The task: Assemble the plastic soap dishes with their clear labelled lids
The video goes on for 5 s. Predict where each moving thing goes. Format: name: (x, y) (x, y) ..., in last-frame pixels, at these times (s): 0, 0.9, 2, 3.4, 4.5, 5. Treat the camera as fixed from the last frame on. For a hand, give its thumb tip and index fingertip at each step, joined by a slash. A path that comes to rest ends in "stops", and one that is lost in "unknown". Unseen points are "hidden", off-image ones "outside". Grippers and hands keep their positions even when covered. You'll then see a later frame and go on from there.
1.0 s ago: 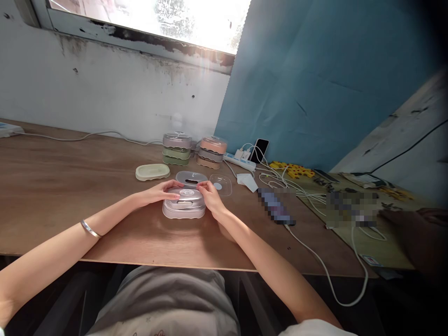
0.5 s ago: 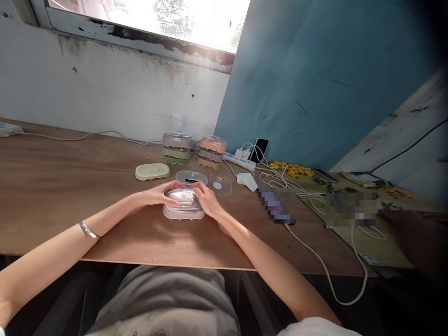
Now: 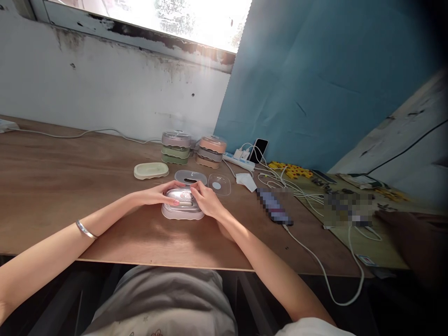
pale lilac soap dish: (183, 209) (182, 209) (234, 168) (215, 177) (206, 175) (197, 179)
clear labelled lid: (182, 197) (182, 196) (235, 162) (217, 171) (206, 170) (197, 172)
pale lilac slotted soap dish: (190, 177) (190, 177) (186, 189) (191, 203) stops
cream soap dish tray: (151, 170) (151, 170) (151, 170) (158, 175) (170, 185) (167, 185)
left hand: (180, 203)/(188, 187) (180, 203)/(188, 187) (178, 193)/(177, 192) (158, 181)/(156, 179) (168, 194)/(171, 193) (167, 195)/(170, 194)
right hand: (193, 188)/(189, 190) (188, 191)/(188, 188) (232, 172)/(242, 167) (219, 180)/(226, 170) (211, 179)/(216, 170) (204, 180)/(205, 173)

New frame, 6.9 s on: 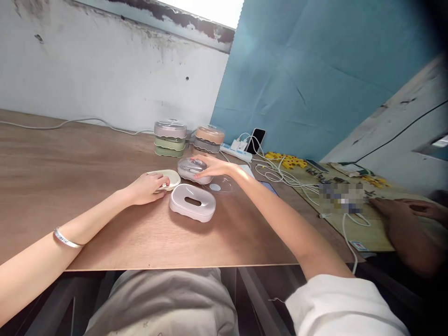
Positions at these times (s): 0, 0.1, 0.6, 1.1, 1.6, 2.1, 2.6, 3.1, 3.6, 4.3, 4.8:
pale lilac soap dish: (195, 173) (195, 173) (192, 170) (190, 164) stops
pale lilac slotted soap dish: (193, 203) (193, 203) (193, 203) (193, 203) (189, 207) (180, 196) (176, 195) (178, 197) (180, 196) (180, 199) (181, 201)
cream soap dish tray: (163, 180) (163, 179) (163, 180) (163, 181) (162, 186) (171, 203) (173, 205) hidden hidden hidden hidden
clear labelled lid: (218, 186) (218, 186) (218, 186) (218, 186) (218, 186) (218, 186) (218, 186) (218, 184) (218, 183) (180, 177) (183, 191)
left hand: (164, 190)/(166, 188) (164, 190)/(166, 188) (164, 190)/(166, 188) (162, 191)/(165, 190) (156, 202)/(162, 169) (164, 201)/(174, 168) (170, 203)/(177, 177) (171, 203)/(176, 177) (172, 205)/(175, 177) (176, 191)/(170, 164) (182, 206)/(176, 180)
right hand: (195, 177)/(190, 159) (195, 177)/(190, 158) (195, 179)/(191, 156) (194, 173)/(193, 152) (200, 227)/(185, 188) (184, 214)/(176, 184) (178, 211)/(171, 183) (187, 193)/(181, 174) (209, 188)/(206, 188) (203, 172)/(199, 163) (192, 177)/(193, 175)

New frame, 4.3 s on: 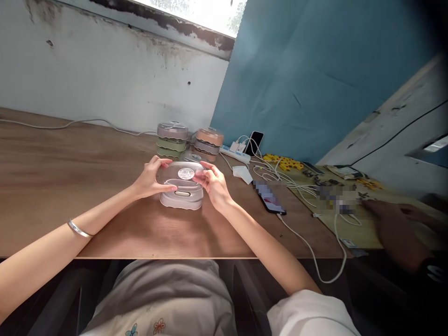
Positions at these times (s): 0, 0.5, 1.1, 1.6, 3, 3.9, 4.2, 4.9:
clear labelled lid: (183, 175) (186, 189) (178, 186) (181, 187) (177, 186) (182, 188) (183, 194) (185, 195)
left hand: (178, 188)/(173, 164) (184, 203)/(178, 178) (172, 196)/(176, 177) (178, 203)/(183, 172) (176, 193)/(179, 173) (181, 199)/(182, 177) (192, 183)/(187, 171) (199, 179)/(196, 179)
right hand: (204, 171)/(200, 163) (193, 176)/(194, 174) (182, 175)/(180, 175) (188, 183)/(183, 178) (176, 178)/(176, 176) (183, 181)/(179, 178) (183, 183)/(179, 181) (187, 181)/(180, 180)

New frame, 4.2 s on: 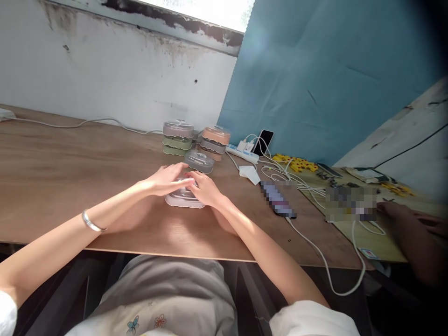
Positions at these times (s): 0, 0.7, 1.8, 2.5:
left hand: (195, 181)/(191, 169) (203, 177)/(200, 177) (202, 177)/(197, 179) (202, 177)/(197, 180)

